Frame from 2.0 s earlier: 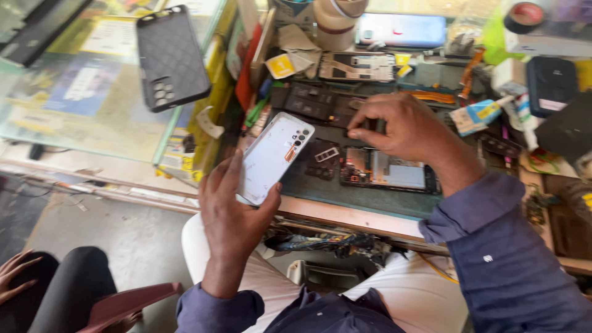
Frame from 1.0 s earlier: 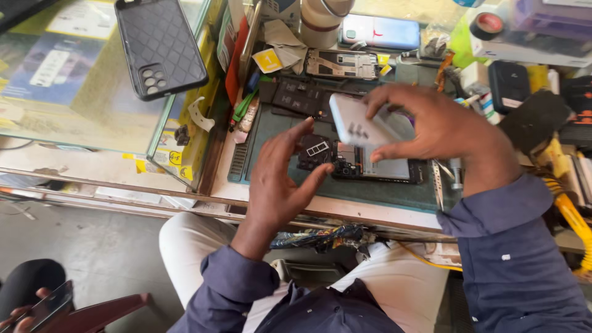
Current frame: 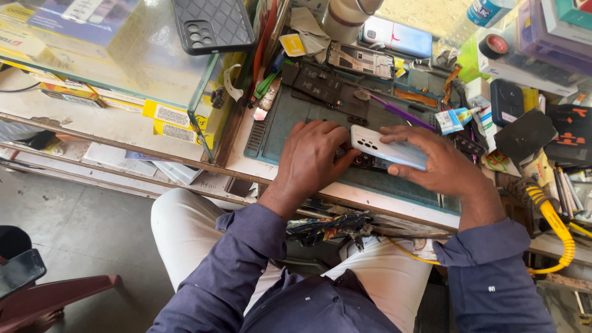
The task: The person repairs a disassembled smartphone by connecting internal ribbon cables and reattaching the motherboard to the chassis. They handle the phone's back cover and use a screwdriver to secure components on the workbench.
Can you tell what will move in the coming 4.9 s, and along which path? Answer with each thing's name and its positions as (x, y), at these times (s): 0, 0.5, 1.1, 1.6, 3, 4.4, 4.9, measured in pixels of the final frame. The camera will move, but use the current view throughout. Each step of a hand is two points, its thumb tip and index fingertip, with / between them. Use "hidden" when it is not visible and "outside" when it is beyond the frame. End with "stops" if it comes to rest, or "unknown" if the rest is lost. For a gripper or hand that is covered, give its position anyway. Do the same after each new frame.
light blue phone back cover: (388, 149) (381, 150) (374, 153) (372, 153) (379, 139) (372, 141) (372, 144)
left hand: (353, 153)/(342, 148) (354, 182)/(355, 166) (347, 185)/(351, 167) (348, 182)/(351, 168) (356, 137)/(359, 131) (352, 146)/(358, 134) (353, 148)/(356, 136)
right hand: (389, 171)/(382, 140) (384, 172)/(375, 144) (376, 176)/(369, 147) (374, 175)/(369, 148) (373, 149)/(366, 143) (369, 160)/(375, 162) (369, 164)/(370, 162)

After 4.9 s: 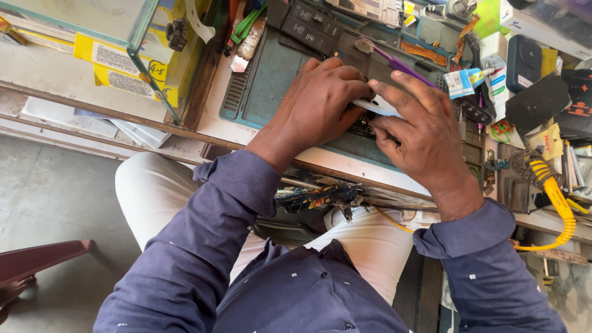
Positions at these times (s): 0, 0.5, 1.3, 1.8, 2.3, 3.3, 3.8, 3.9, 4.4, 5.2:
light blue phone back cover: (384, 107) (382, 108) (379, 109) (375, 109) (370, 110) (397, 106) (403, 104) (396, 108) (395, 111) (396, 153)
left hand: (361, 111)/(365, 96) (358, 112)/(363, 97) (355, 111)/(360, 97) (356, 113)/(361, 99) (354, 113)/(360, 100) (356, 115)/(365, 98) (357, 108)/(362, 90) (357, 113)/(364, 93) (342, 58)/(343, 55) (348, 71)/(345, 71)
right hand: (377, 130)/(378, 129) (377, 129)/(378, 127) (374, 132)/(375, 128) (376, 134)/(376, 131) (376, 140)/(375, 134) (380, 152)/(375, 141) (416, 124)/(419, 108) (401, 127)/(412, 108) (389, 142)/(415, 102) (410, 164)/(423, 155)

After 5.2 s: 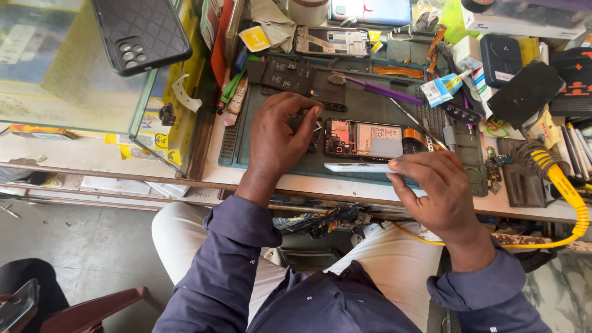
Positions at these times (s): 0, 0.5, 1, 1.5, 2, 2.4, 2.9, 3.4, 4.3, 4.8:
light blue phone back cover: (370, 168) (369, 176) (367, 182) (363, 171) stops
left hand: (316, 108)/(315, 107) (319, 116)/(316, 112) (287, 94)/(292, 86) (337, 204)/(335, 154) (338, 195)/(338, 159) (337, 200)/(340, 155) (334, 200)/(335, 157) (336, 202)/(338, 160) outside outside
right hand: (391, 175)/(396, 166) (384, 192)/(380, 187) (362, 219)/(370, 187) (360, 152)/(363, 132) (364, 154)/(363, 135) (348, 106)/(349, 103) (343, 106)/(346, 103) (344, 110)/(347, 105) (345, 103)/(351, 94) (343, 104)/(350, 94)

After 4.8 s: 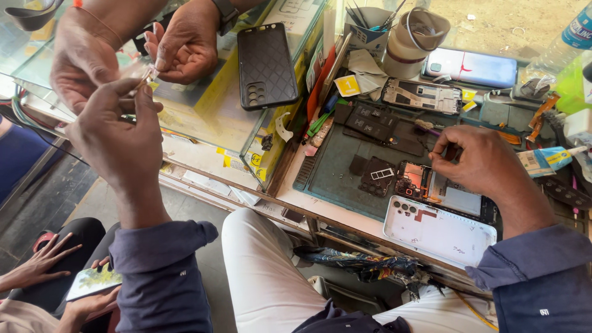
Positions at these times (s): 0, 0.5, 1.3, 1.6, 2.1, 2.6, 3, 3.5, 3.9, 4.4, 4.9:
small clear plastic pouch: (137, 76) (213, 120) (324, 171) (328, 183) (331, 187) (324, 190) (254, 190) (112, 129) (140, 117) (151, 110) (153, 106)
left hand: (143, 87)/(137, 85) (184, 121)/(191, 119) (302, 174)/(309, 171) (307, 174)/(316, 171) (312, 178)/(318, 170) (301, 182)/(311, 174) (225, 175)/(235, 168) (84, 114)/(91, 112) (111, 106)/(119, 100) (130, 106)/(134, 95) (128, 103)/(126, 89)
right hand: (432, 159)/(442, 150) (432, 160)/(442, 151) (434, 160)/(442, 152) (435, 160)/(443, 153) (435, 160)/(443, 152) (435, 156)/(443, 147) (437, 153)/(446, 143) (444, 150)/(439, 134) (444, 147)/(441, 134) stops

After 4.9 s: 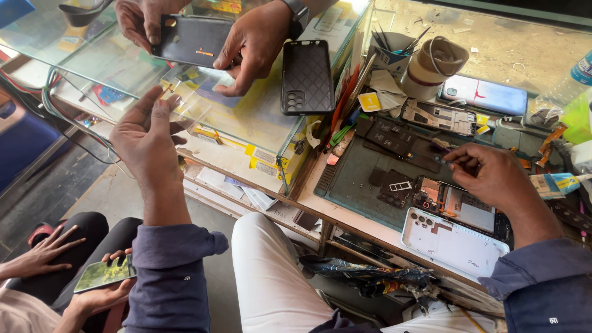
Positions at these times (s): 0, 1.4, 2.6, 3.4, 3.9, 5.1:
small clear plastic pouch: (183, 106) (169, 87) hidden hidden hidden hidden
small black camera module: (440, 161) (438, 164) (439, 160) (430, 187) (426, 192) (419, 194)
left hand: (161, 101)/(160, 88) (144, 81)/(117, 62) unknown
right hand: (452, 170)/(450, 157) (449, 174)/(445, 163) (445, 172)/(443, 164) (439, 202)/(431, 179) (430, 200)/(428, 184) (433, 204)/(426, 186)

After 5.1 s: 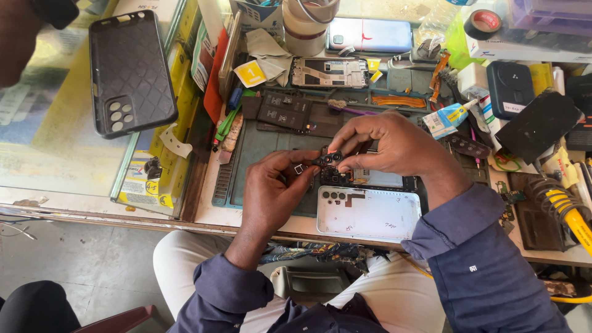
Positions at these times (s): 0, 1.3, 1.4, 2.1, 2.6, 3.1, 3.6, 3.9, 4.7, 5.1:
small black camera module: (329, 160) (327, 169) (326, 169) (321, 162) (331, 168) (332, 171) (342, 176) (342, 177) (338, 179) (329, 177)
left hand: (314, 170)/(314, 154) (314, 173)/(314, 151) (315, 176)/(316, 155) (311, 170)/(311, 152) (327, 177)/(326, 157) (323, 179)/(323, 163) (330, 183)/(332, 173) (332, 184)/(333, 174) (331, 188)/(333, 173) (314, 180)/(318, 169)
right hand: (345, 167)/(334, 150) (341, 167)/(333, 158) (342, 167)/(335, 158) (344, 164)/(331, 157) (335, 166)/(329, 162) (349, 130)/(345, 128) (344, 136)/(343, 130) (341, 143)/(341, 136) (344, 181)/(341, 168) (342, 181)/(340, 172)

